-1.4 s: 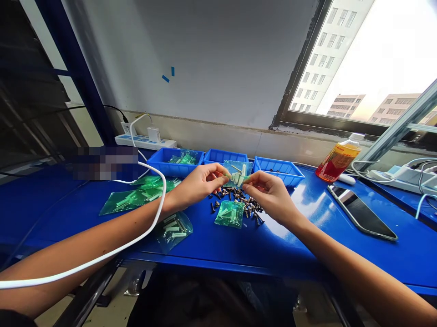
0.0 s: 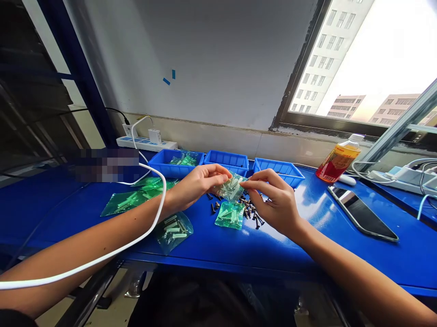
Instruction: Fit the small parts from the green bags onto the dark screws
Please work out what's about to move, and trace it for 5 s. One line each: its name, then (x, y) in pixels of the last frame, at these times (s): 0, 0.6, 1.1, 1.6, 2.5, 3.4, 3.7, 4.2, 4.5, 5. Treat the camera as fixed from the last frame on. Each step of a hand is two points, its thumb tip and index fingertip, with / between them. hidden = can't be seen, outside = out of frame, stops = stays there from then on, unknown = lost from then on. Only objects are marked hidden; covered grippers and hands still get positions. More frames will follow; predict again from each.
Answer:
left hand: (230, 177)/(232, 179) (232, 193)/(239, 193) (227, 184)/(235, 182) (224, 180)/(232, 179) (230, 181)/(231, 177) (230, 184)/(235, 179) (228, 186)/(236, 178) (226, 169)/(226, 175) (233, 176)/(229, 180) (231, 181)/(230, 175)
right hand: (250, 186)/(237, 190) (242, 186)/(248, 182) (239, 190)/(239, 192) (241, 188)/(238, 188) (246, 186)/(243, 191) (240, 191)/(241, 193) (240, 193)/(243, 196) (251, 185)/(253, 194) (250, 187)/(251, 197) (246, 189)/(244, 194)

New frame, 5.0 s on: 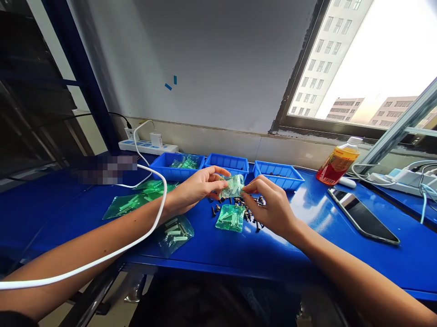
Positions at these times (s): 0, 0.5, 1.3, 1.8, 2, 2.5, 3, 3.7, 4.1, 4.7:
left hand: (231, 184)/(230, 178) (228, 180)/(226, 170) (230, 182)/(230, 167) (231, 185)/(229, 173) (231, 184)/(230, 180) (230, 183)/(229, 186) stops
right hand: (246, 192)/(244, 197) (244, 192)/(244, 188) (241, 189)/(240, 191) (246, 185)/(245, 188) (247, 184)/(246, 187) (245, 195)/(247, 200) (246, 193)/(247, 199) (244, 200)/(243, 205) stops

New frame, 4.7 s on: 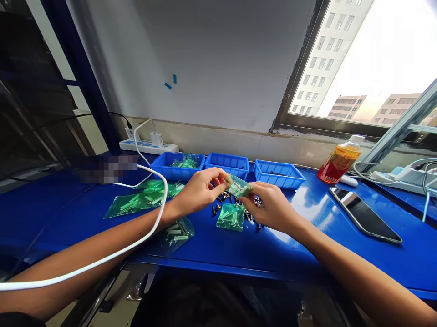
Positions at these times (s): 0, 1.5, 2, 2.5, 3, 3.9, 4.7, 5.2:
left hand: (229, 184)/(230, 186) (227, 178)/(228, 180) (226, 175)/(228, 177) (224, 182)/(233, 182) (228, 181)/(230, 173) (233, 189)/(232, 191) stops
right hand: (242, 198)/(243, 204) (257, 197)/(258, 209) (247, 186)/(241, 200) (247, 181)/(250, 190) (249, 182)/(249, 188) (248, 182)/(250, 185) (247, 184)/(249, 186) (245, 186)/(241, 183)

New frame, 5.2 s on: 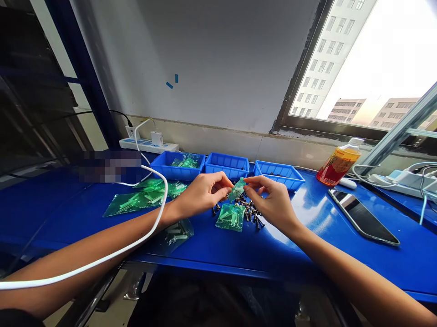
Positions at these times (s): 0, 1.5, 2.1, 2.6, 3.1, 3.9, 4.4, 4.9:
small green bag of white parts: (236, 190) (236, 194) (238, 194) (236, 195) (233, 196) (234, 194) (241, 189) (219, 164)
left hand: (232, 191)/(232, 192) (232, 192)/(232, 194) (237, 191)/(238, 191) (233, 187)/(234, 191) (233, 187)/(234, 191) (232, 185)/(233, 188) (233, 191)/(240, 197) (217, 164)/(219, 167)
right hand: (245, 187)/(241, 184) (241, 188)/(246, 189) (239, 190)/(239, 192) (236, 189)/(237, 192) (238, 187)/(237, 190) (237, 187)/(238, 192) (246, 177)/(240, 183) (232, 164)/(226, 161)

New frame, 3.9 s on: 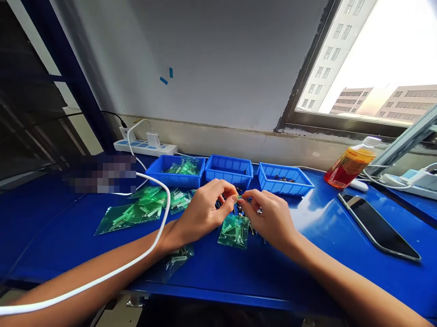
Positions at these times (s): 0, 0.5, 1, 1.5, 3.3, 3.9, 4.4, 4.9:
small green bag of white parts: (238, 207) (247, 203) (222, 178) (188, 165) stops
small green bag of white parts: (175, 261) (175, 261) (175, 261) (175, 261) hidden (227, 191) (229, 199) (230, 203)
left hand: (236, 197)/(237, 200) (237, 204)/(246, 211) (219, 173)/(221, 176) (178, 161)/(187, 166) unknown
right hand: (241, 197)/(243, 202) (251, 188)/(245, 192) (236, 175)/(229, 171) (240, 176)/(235, 177) (214, 197)/(207, 195) (245, 185)/(245, 176) (240, 191)/(239, 187) (238, 193)/(234, 191)

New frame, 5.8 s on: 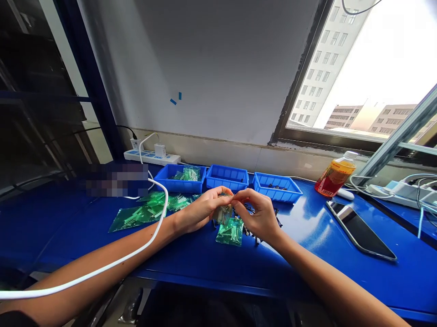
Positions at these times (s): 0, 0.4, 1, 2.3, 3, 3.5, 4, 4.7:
small green bag of white parts: (223, 212) (223, 210) (222, 203) (224, 197) (225, 197) (224, 202) (226, 203) (227, 205)
left hand: (237, 197)/(232, 196) (238, 194)/(231, 197) (232, 191)/(228, 188) (227, 189)/(228, 195) (227, 189)/(228, 193) (226, 189)/(226, 197) (229, 193)/(228, 200) (228, 196)/(228, 202)
right hand: (234, 201)/(232, 204) (231, 207)/(235, 201) (216, 220)/(233, 195) (225, 203)/(228, 191) (228, 200)/(226, 191) (229, 198)/(225, 193) (231, 197)/(227, 195) (229, 198)/(229, 199)

